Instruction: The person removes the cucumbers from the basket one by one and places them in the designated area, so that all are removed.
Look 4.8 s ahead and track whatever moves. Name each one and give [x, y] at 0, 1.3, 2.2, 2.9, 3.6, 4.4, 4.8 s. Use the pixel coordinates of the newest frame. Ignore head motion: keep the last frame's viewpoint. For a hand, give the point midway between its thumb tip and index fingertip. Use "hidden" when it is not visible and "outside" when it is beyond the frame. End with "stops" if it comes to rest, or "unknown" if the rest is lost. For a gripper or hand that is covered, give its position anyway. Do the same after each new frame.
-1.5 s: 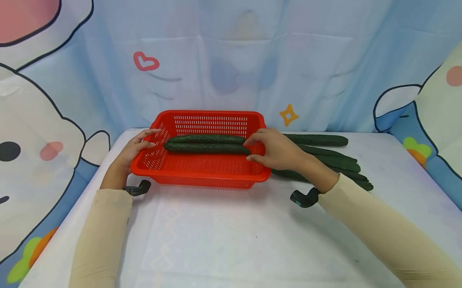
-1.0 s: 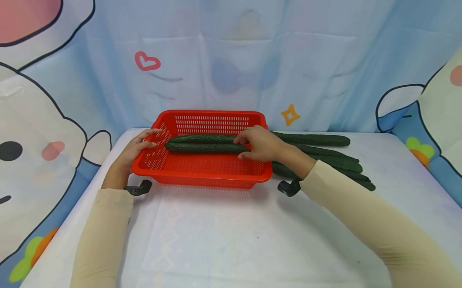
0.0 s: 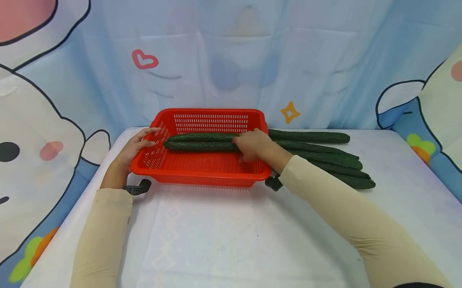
straight dark green cucumber: [207, 146] [207, 150] [206, 157] [206, 157] [206, 155] [206, 150] [206, 150]
right hand: [249, 152] [245, 155] [247, 164] [245, 164] [242, 158] [236, 152] [235, 150]

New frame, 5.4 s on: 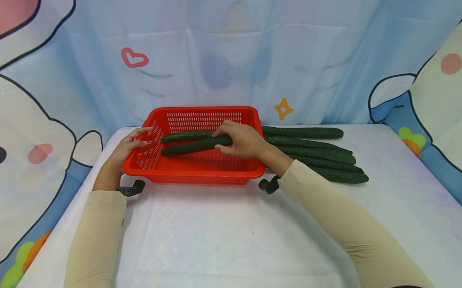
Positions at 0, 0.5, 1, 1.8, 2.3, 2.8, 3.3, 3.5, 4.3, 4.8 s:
straight dark green cucumber: [203, 145] [202, 140] [199, 131] [241, 139] [268, 170] [290, 193] [313, 193] [315, 190] [316, 181] [315, 182]
right hand: [228, 144] [229, 138] [232, 132] [270, 141] [312, 172] [332, 195] [350, 195] [353, 192] [353, 184] [353, 186]

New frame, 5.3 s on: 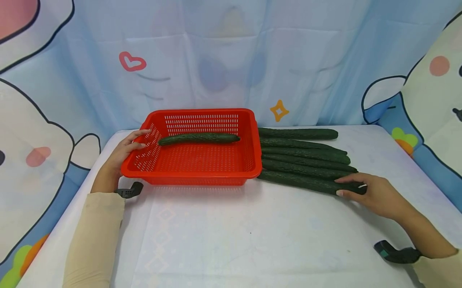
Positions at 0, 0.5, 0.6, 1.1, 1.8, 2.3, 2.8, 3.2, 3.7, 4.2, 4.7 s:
right hand: [347, 186] [347, 187] [347, 188] [348, 190] [348, 185] [349, 186] [349, 184] [340, 183] [299, 169] [253, 136] [234, 131]

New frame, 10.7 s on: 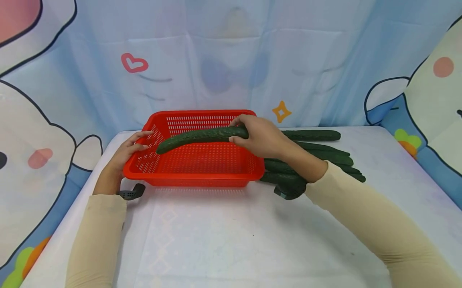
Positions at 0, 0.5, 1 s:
curved bumpy green cucumber: hidden [222, 159] [255, 189]

